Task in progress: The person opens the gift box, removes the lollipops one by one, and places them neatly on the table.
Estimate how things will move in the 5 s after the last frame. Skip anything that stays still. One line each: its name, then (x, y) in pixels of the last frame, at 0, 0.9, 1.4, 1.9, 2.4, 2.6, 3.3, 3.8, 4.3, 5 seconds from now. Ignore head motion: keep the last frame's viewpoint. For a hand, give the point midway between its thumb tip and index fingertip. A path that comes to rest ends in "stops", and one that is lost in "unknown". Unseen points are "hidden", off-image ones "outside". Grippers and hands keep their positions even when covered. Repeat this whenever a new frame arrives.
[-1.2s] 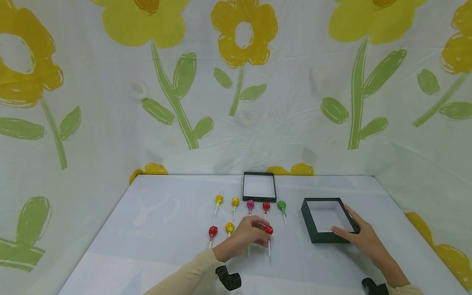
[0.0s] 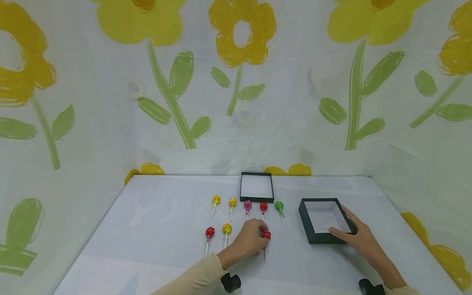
left hand: (268, 238) (264, 231) (265, 239) (266, 234) (279, 222) (287, 219) (311, 214) (325, 214) (334, 222) (341, 232)

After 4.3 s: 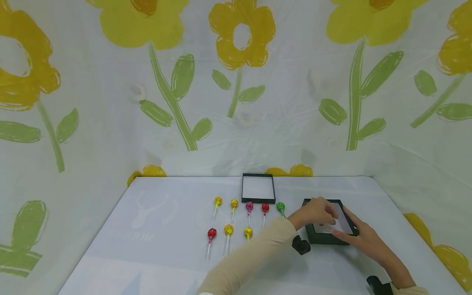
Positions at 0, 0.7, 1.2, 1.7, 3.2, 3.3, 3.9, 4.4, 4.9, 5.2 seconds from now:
pink lollipop: hidden hidden hidden hidden (344, 222) (343, 222) (338, 216) (335, 210) (328, 206) (326, 205)
left hand: (335, 222) (343, 233) (341, 232) (341, 234) (347, 228) (347, 228) (344, 216) (341, 209) (334, 204) (332, 204)

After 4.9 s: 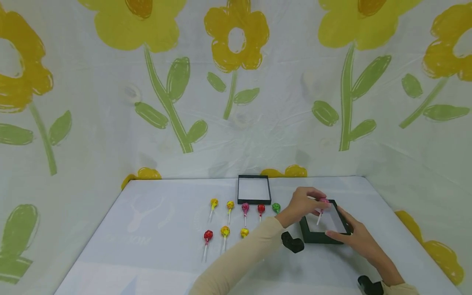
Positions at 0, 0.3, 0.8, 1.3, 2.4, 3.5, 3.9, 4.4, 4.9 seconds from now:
pink lollipop: (323, 205) (321, 204) (317, 204) (310, 205) (291, 217) (285, 229) (284, 234) (283, 236) hidden
left hand: (328, 203) (326, 203) (322, 202) (314, 204) (293, 213) (286, 226) (286, 232) (286, 235) unknown

